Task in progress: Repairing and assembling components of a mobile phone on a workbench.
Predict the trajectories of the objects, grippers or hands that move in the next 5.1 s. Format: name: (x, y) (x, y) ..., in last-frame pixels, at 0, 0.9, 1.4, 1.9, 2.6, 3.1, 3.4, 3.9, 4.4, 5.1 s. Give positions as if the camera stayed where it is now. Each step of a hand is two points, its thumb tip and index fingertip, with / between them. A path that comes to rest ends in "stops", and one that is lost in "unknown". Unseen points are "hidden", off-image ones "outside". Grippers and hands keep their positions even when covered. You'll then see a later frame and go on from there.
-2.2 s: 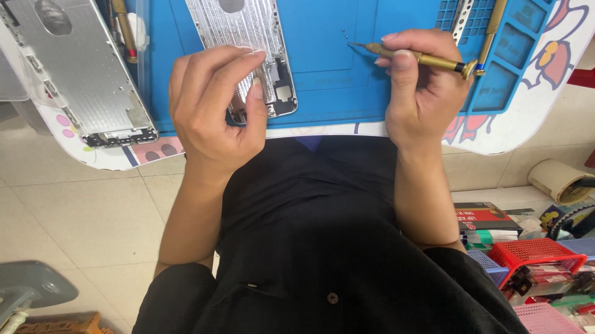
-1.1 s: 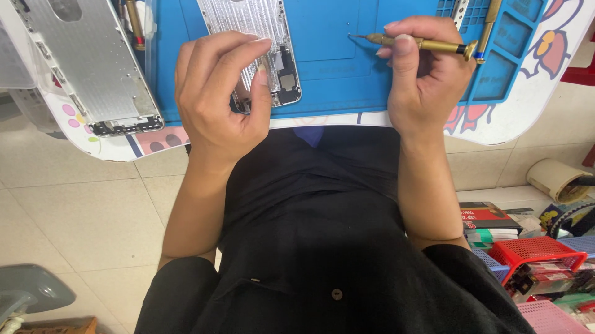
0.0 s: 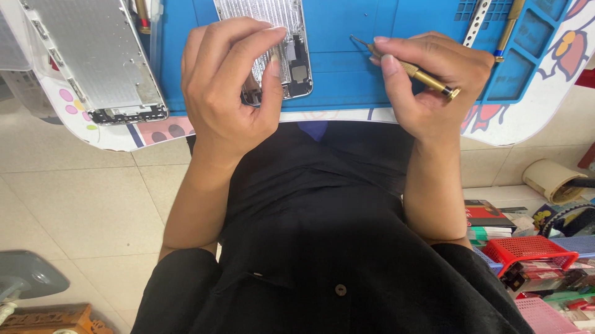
gold precision screwdriver with black band: (411, 70) (413, 68) (378, 99) (367, 101) (365, 99) (360, 101) (358, 102) (336, 114) (306, 120) (316, 137)
ribbed silver phone housing with black speaker: (266, 24) (265, 26) (258, 38) (259, 44) (263, 48) (262, 51) (261, 52) (251, 52) (246, 37) (248, 40)
left hand: (275, 60)/(279, 32) (274, 62)/(277, 35) (269, 65)/(270, 32) (276, 85)/(274, 47) (282, 86)/(277, 50) (282, 85)/(279, 54) (280, 86)/(277, 56) (280, 92)/(272, 60) (280, 91)/(270, 62) (281, 95)/(271, 67)
right hand: (391, 54)/(383, 42) (393, 55)/(385, 48) (343, 85)/(341, 80) (334, 88)/(336, 86) (332, 83)/(334, 88) (327, 84)/(330, 90) (323, 89)/(327, 93) (311, 100)/(309, 75) (294, 112)/(297, 107) (297, 128)/(298, 128)

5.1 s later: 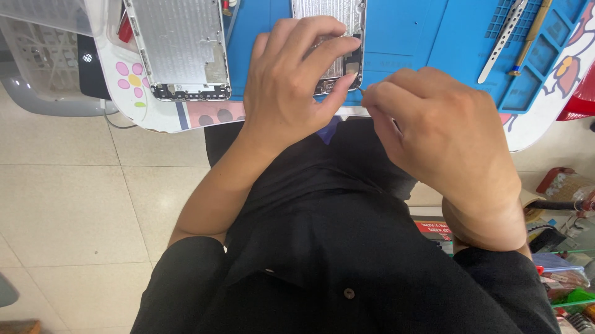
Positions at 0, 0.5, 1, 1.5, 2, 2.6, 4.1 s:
gold precision screwdriver with black band: (390, 115) (389, 106) (399, 95) (409, 106) (487, 65) (488, 43) (481, 45)
ribbed silver phone housing with black speaker: (328, 22) (330, 21) (331, 21) (334, 19) (342, 23) (345, 8) (347, 8)
left hand: (344, 80)/(350, 49) (345, 77)/(350, 48) (347, 75)/(351, 48) (350, 74)/(359, 41) (358, 65)/(359, 33) (353, 52)/(358, 21) (357, 51)/(361, 20)
right hand: (370, 107)/(375, 106) (376, 99)/(367, 80) (376, 92)/(377, 84) (390, 109)/(390, 98) (475, 57)/(485, 50) (493, 50)/(483, 33) (480, 46)/(468, 37)

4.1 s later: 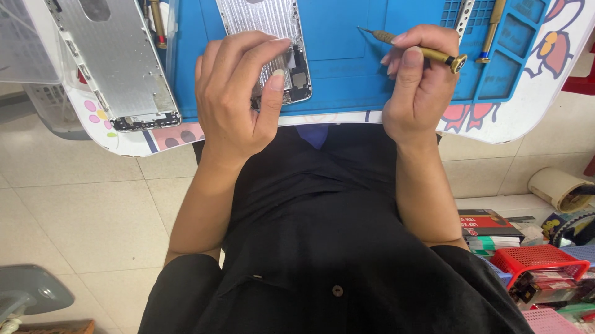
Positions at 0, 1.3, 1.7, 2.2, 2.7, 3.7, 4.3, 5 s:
gold precision screwdriver with black band: (416, 48) (365, 66) (369, 66) (369, 66) (367, 74) stops
left hand: (282, 73)/(283, 44) (302, 90)/(288, 68) (307, 92)/(294, 74) (308, 91)/(295, 85) stops
right hand: (413, 50)/(403, 41) (373, 63)/(362, 57) (377, 62)/(366, 56) (376, 62)/(363, 58) (374, 70)/(360, 64) (368, 72)/(356, 66) stops

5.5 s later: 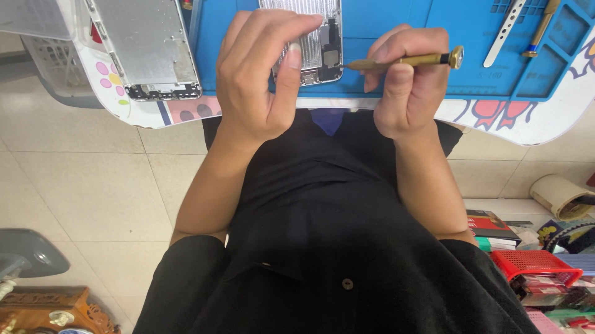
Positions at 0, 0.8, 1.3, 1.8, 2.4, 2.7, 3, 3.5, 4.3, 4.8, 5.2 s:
gold precision screwdriver with black band: (400, 61) (368, 73) (363, 79) (339, 86) (315, 76) (314, 75) (313, 81) (307, 81) (330, 95) (343, 176) (349, 174)
ribbed silver phone housing with black speaker: (301, 17) (301, 28) (301, 28) (302, 22) (294, 12) (295, 11) (297, 12) (296, 10) outside outside (295, 1)
left hand: (292, 50)/(311, 23) (286, 60)/(305, 30) (287, 62)/(303, 34) (290, 63)/(301, 32) (279, 57)/(295, 29) (278, 61)/(292, 30) (279, 58)/(295, 27) (280, 57)/(294, 20) (274, 53)/(289, 22) (275, 80)/(294, 56) (303, 110)/(308, 89)
right hand: (399, 66)/(391, 47) (360, 82)/(358, 62) (349, 82)/(352, 69) (324, 86)/(327, 80) (299, 81)/(317, 62) (295, 80)/(298, 53) (303, 83)/(294, 65) (296, 93)/(301, 68) (315, 102)/(329, 82) (336, 189)/(331, 175) (332, 205)/(334, 179)

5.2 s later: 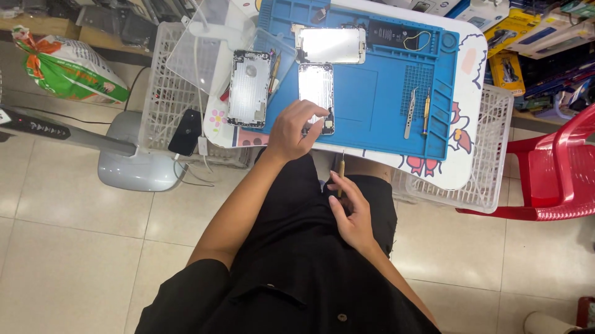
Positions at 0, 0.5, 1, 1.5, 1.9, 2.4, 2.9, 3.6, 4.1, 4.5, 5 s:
gold precision screwdriver with black band: (341, 173) (344, 164) (350, 162) (343, 159) (345, 147) (353, 144) (357, 145) (366, 135) (395, 112) (391, 100) (367, 89)
bare silver phone housing: (249, 88) (249, 88) (249, 88) (249, 88) (249, 88) (242, 80) (249, 84) (342, 104) (369, 111) (364, 114) (356, 108)
ribbed silver phone housing with black speaker: (316, 98) (313, 91) (313, 91) (313, 91) (313, 91) (313, 91) (313, 91) (313, 91) (312, 81) (305, 83) (299, 82)
left hand: (322, 120)/(324, 116) (325, 127)/(323, 127) (326, 132)/(322, 130) (327, 134)/(325, 130) (319, 127)/(321, 110) (267, 102)/(242, 63) (267, 107)/(243, 63) (338, 126)/(338, 77) (369, 140)/(359, 86) (347, 127)/(340, 87) (337, 125)/(337, 105)
right hand: (331, 199)/(333, 176) (330, 188)/(337, 158) (336, 184)/(346, 154) (332, 180)/(338, 152) (328, 174)/(338, 142) (328, 173)/(350, 137) (335, 169)/(352, 139) (344, 158)/(360, 130) (375, 135)/(393, 108) (370, 124)/(385, 96) (357, 118)/(360, 87)

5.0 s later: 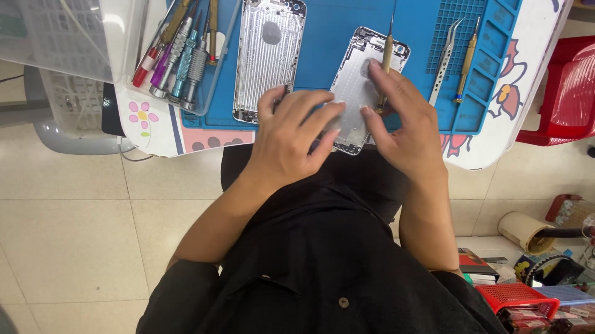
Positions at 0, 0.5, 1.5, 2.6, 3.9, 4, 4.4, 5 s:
gold precision screwdriver with black band: (386, 63) (413, 63) (407, 54) (395, 54) (389, 52) (391, 50) (390, 44) (395, 44)
bare silver phone housing: (364, 90) (361, 88) (361, 101) (354, 104) (356, 109) (355, 108) (355, 103) (356, 108)
left hand: (335, 130)/(336, 101) (357, 163)/(368, 139) (354, 149)/(365, 131) (347, 116)/(361, 103) (343, 125)/(364, 110) (342, 123)/(364, 108) (343, 117)/(361, 102) (346, 140)/(365, 117)
right hand: (366, 110)/(374, 63) (381, 101)/(402, 56) (414, 45)/(398, 43) (410, 56)/(391, 48) (404, 49)/(384, 45) (405, 48)/(383, 46) (404, 46)/(384, 43) (419, 38)/(394, 36)

